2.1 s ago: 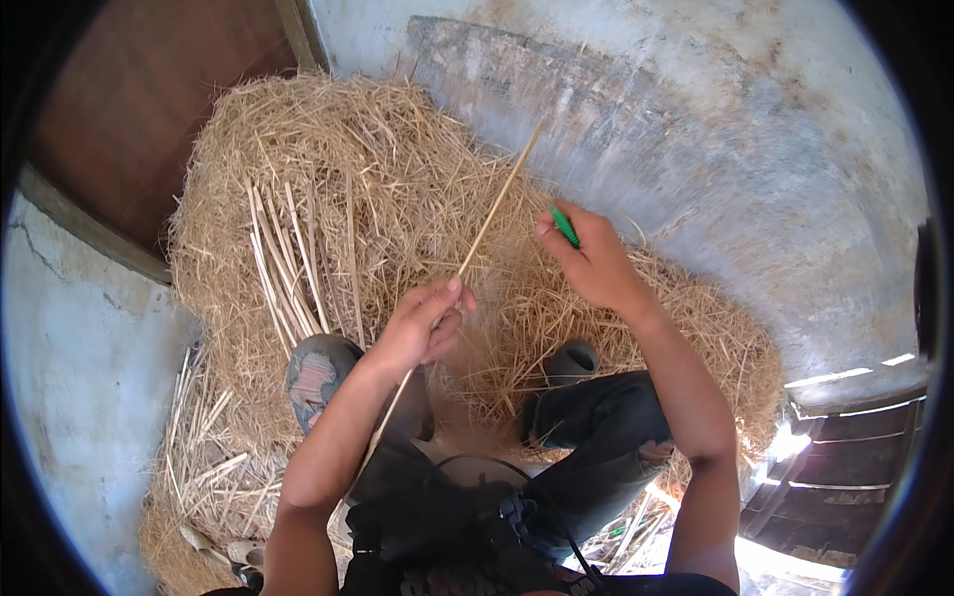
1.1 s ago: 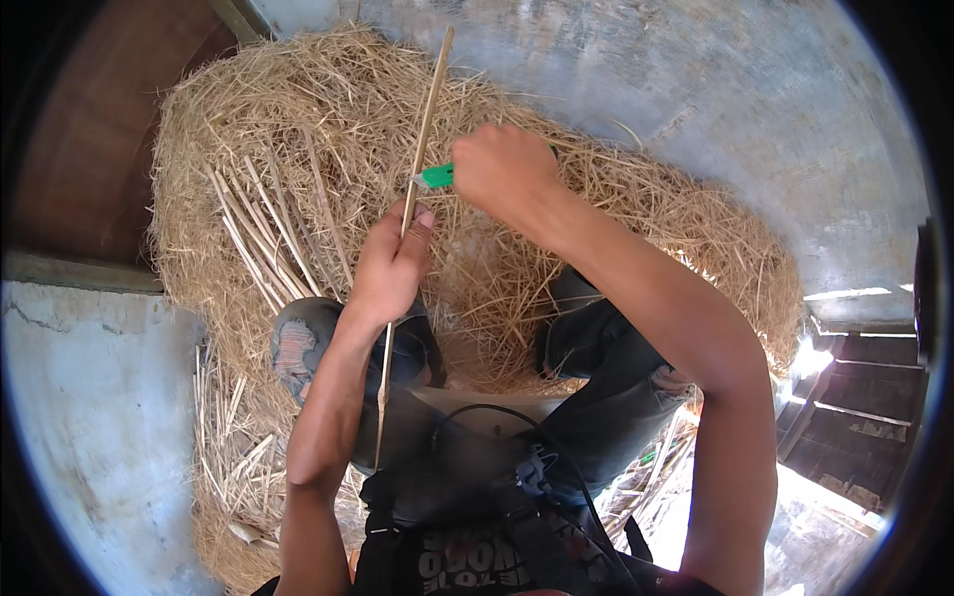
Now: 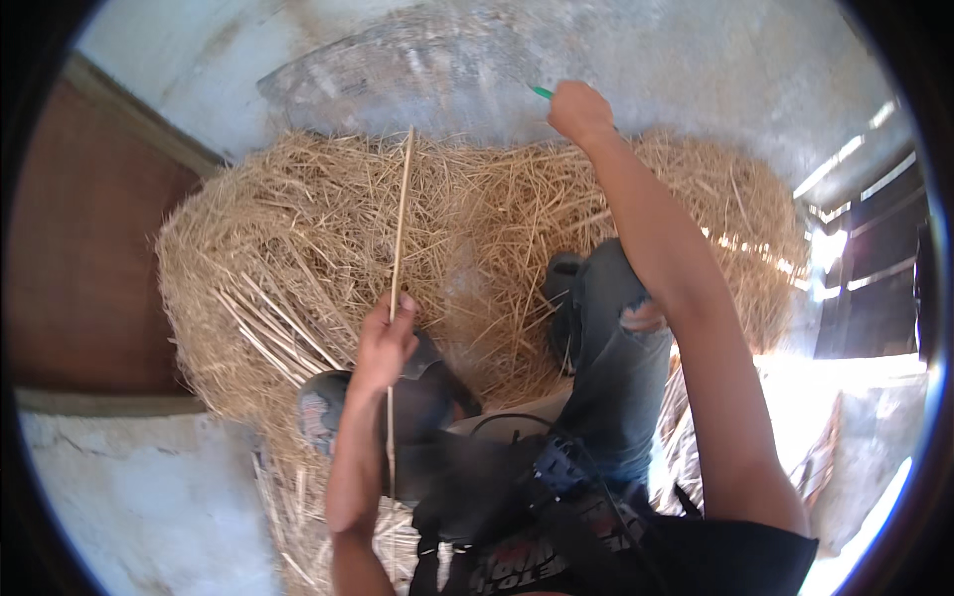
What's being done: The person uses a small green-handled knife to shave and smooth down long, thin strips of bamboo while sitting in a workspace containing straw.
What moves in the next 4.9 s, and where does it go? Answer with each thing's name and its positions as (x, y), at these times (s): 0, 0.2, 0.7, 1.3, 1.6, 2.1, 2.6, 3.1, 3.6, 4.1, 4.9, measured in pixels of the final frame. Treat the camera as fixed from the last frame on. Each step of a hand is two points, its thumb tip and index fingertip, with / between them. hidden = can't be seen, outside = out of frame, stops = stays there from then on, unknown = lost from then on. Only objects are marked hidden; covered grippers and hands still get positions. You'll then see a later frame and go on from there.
long thin bamboo strip: (395, 295) (396, 287) (395, 272) (388, 275) (404, 285) (383, 273) (409, 279) (437, 291) (377, 270) (422, 286) (391, 275)
small green-handled knife: (549, 95) (538, 92) (422, 242) (411, 176) (508, 106) (415, 237) (432, 122) (531, 75) (406, 234) (444, 109) (413, 242)
left hand: (411, 293)/(414, 307) (409, 276)/(411, 297) (408, 267)/(409, 280) (400, 268)/(393, 284) (420, 287)/(409, 299) (400, 272)/(393, 287) (424, 280)/(418, 296) (446, 301)/(435, 313) (376, 275)/(403, 295) (420, 300)/(437, 327) (388, 288)/(411, 314)
right hand: (559, 105)/(565, 103) (543, 116)/(550, 116) (443, 249)/(449, 242) (424, 167)/(433, 169) (518, 115)/(522, 115) (436, 236)/(439, 234) (448, 124)/(453, 126) (542, 91)/(545, 89) (425, 236)/(427, 232) (462, 123)/(467, 127) (430, 229)/(428, 228)

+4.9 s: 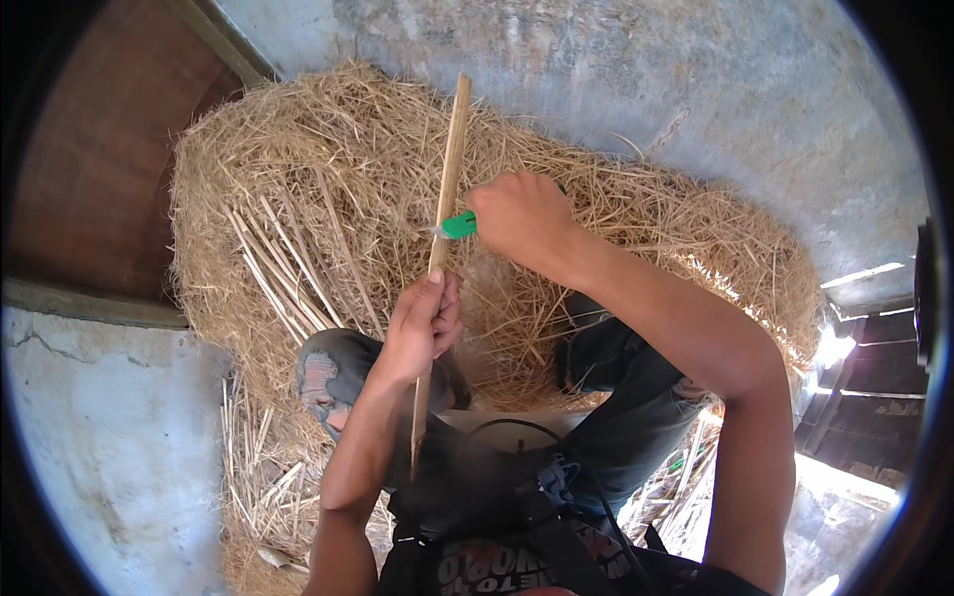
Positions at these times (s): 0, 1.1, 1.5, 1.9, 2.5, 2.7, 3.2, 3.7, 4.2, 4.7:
long thin bamboo strip: (438, 256) (420, 254) (428, 253) (416, 245) (443, 254) (465, 275) (441, 253) (430, 238) (441, 233) (454, 275)
small green-handled knife: (467, 223) (488, 255) (462, 233) (446, 207) (502, 92) (596, 54) (551, 162) (462, 195) (484, 126) (656, 96)
left hand: (433, 271)/(448, 304) (410, 257)/(440, 278) (430, 262)/(441, 280) (415, 252)/(433, 268) (435, 262)/(454, 279) (453, 287)/(463, 303) (451, 261)/(448, 277) (436, 248)/(438, 269) (450, 241)/(454, 254) (467, 294)/(461, 295)
right hand: (490, 215)/(487, 212) (493, 252)/(436, 229) (481, 232)/(487, 229) (463, 185)/(474, 182) (517, 85)/(528, 93) (602, 70)/(603, 82) (556, 176)/(568, 181) (483, 180)/(489, 178) (501, 109)/(510, 111) (648, 103)/(655, 106)

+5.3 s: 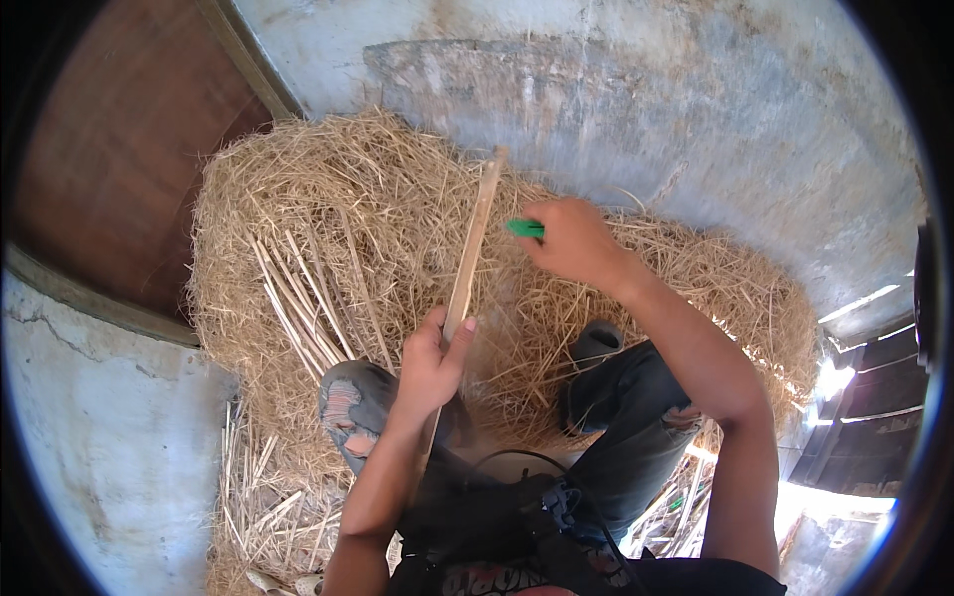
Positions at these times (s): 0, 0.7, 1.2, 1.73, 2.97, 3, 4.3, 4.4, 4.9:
long thin bamboo strip: (456, 310) (466, 315) (445, 297) (439, 293) (457, 304) (456, 304) (459, 315) (457, 315) (473, 317)
small green-handled knife: (532, 229) (527, 172) (524, 224) (489, 246) (529, 226) (519, 238) (519, 239) (514, 244) (548, 196)
left hand: (470, 322)/(462, 330) (481, 325)/(471, 337) (460, 310)/(453, 320) (455, 304)/(452, 313) (473, 321)/(465, 331) (471, 320)/(463, 331) (473, 328)/(461, 337) (472, 328)/(458, 338) (487, 330)/(469, 340)
right hand: (529, 240)/(526, 225) (542, 175)/(548, 180) (518, 239)/(531, 228) (495, 262)/(512, 267) (536, 244)/(552, 250) (527, 254)/(544, 259) (520, 249)/(541, 256) (521, 256)/(540, 261) (562, 211)/(574, 217)

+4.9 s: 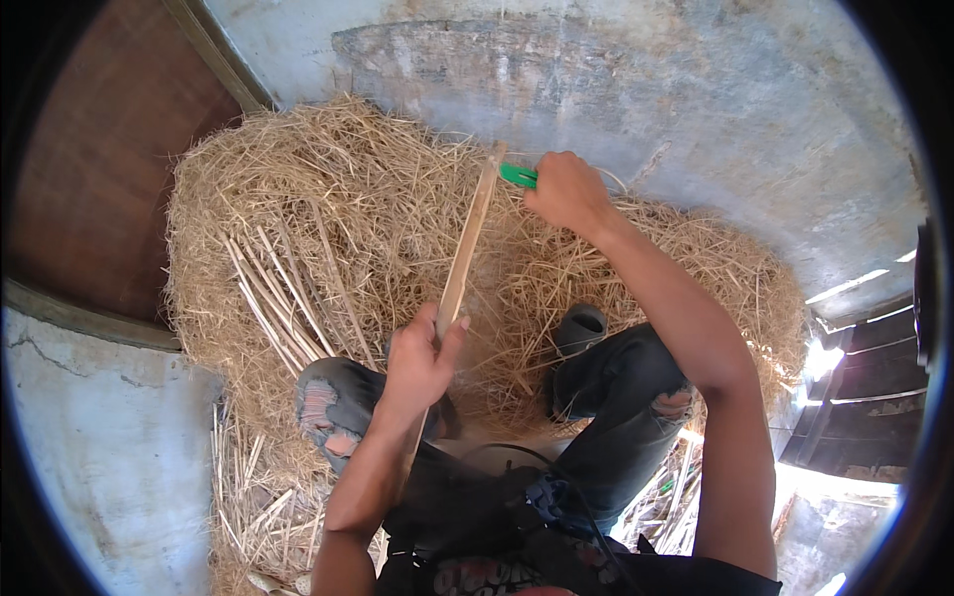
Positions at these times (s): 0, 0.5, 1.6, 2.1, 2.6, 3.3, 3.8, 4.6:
long thin bamboo strip: (449, 310) (447, 326) (435, 325) (452, 322) (461, 334) (437, 317) (452, 325) (476, 364)
small green-handled knife: (525, 179) (594, 160) (492, 254) (533, 174) (627, 153) (489, 250) (536, 203) (665, 110)
left hand: (464, 323)/(446, 334) (459, 346)/(446, 355) (450, 335)/(435, 351) (462, 342)/(449, 350) (469, 358)/(457, 368) (442, 339)/(439, 359) (465, 346)/(452, 350) (471, 403)/(460, 401)
right hand: (539, 195)/(553, 200) (587, 171)/(600, 193) (505, 267)/(522, 264) (545, 191)/(557, 193) (620, 160)/(632, 178) (497, 257)/(519, 264) (538, 215)/(559, 225) (634, 138)/(636, 150)

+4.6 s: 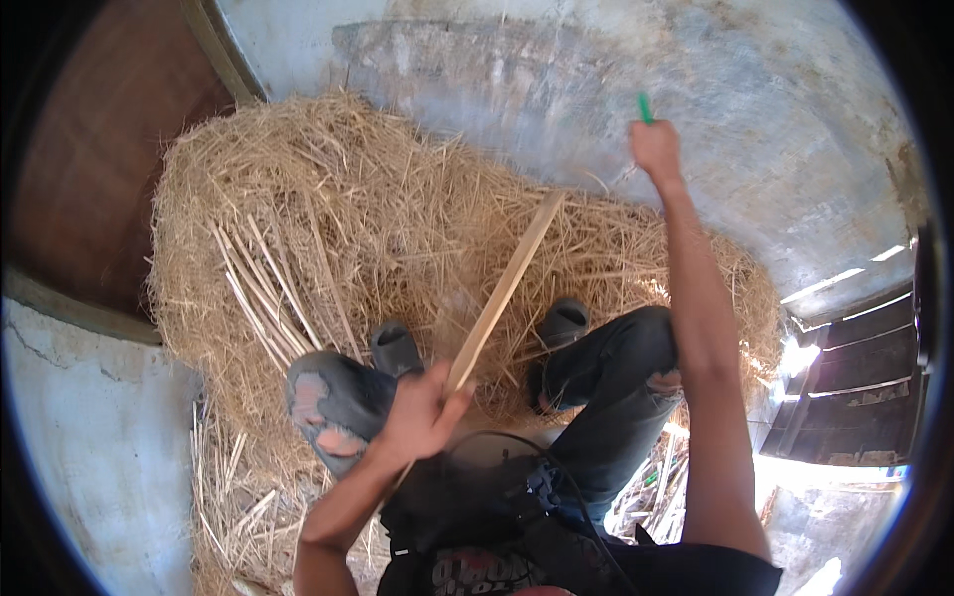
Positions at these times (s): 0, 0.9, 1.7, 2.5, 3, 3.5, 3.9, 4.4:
long thin bamboo strip: (471, 347) (430, 339) (427, 341) (437, 342) (426, 322) (426, 322) (427, 324) (449, 332)
small green-handled knife: (647, 113) (509, 210) (509, 232) (571, 175) (496, 225) (465, 283) (456, 314) (551, 187)
left hand: (468, 386)/(455, 385) (440, 358)/(430, 364) (439, 360)/(422, 361) (446, 365)/(429, 376) (430, 352)/(429, 368) (420, 342)/(444, 343) (427, 340)/(442, 351) (446, 356)/(459, 355)
right hand: (617, 138)/(618, 149) (521, 229)/(536, 236) (517, 243)/(537, 246) (569, 190)/(580, 201) (499, 241)/(513, 245) (483, 290)/(490, 288) (477, 322)/(488, 314) (552, 204)/(563, 216)

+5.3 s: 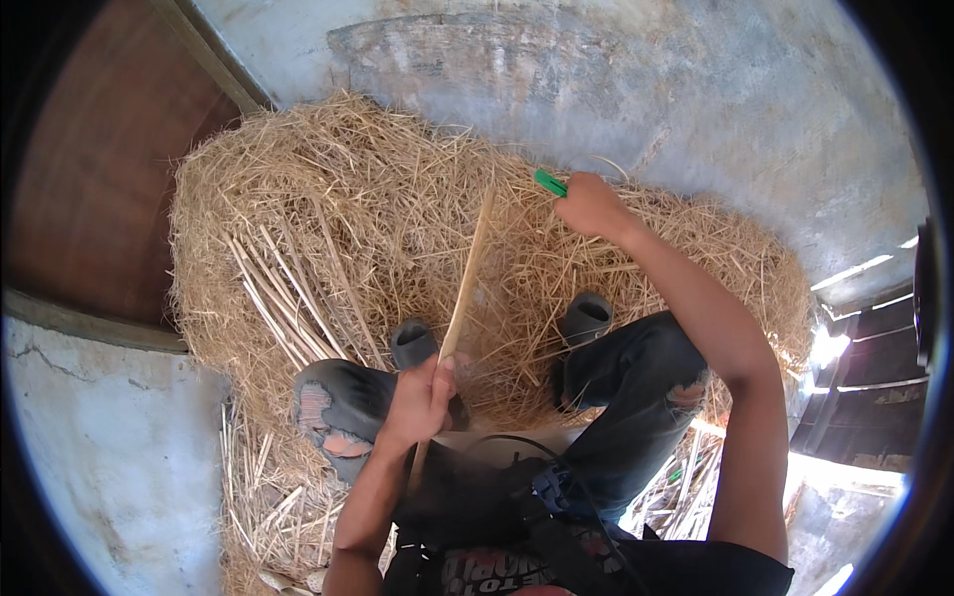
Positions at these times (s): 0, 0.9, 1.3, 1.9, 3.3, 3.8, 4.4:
long thin bamboo strip: (452, 335) (448, 336) (325, 287) (344, 128) (421, 260) (410, 259) (405, 294)
small green-handled knife: (556, 186) (575, 177) (517, 176) (484, 222) (522, 188) (447, 273) (433, 279)
left hand: (448, 361)/(463, 362) (446, 360)/(458, 364) (322, 290)/(353, 283) (312, 103)/(347, 100) (409, 306)/(438, 286) (413, 310)/(414, 280) (420, 346)/(420, 320)
right hand: (564, 203)/(574, 215) (576, 194)/(590, 204) (506, 193)/(527, 201) (446, 193)/(402, 230) (472, 205)/(479, 211) (460, 284)/(478, 278) (459, 284)/(471, 273)

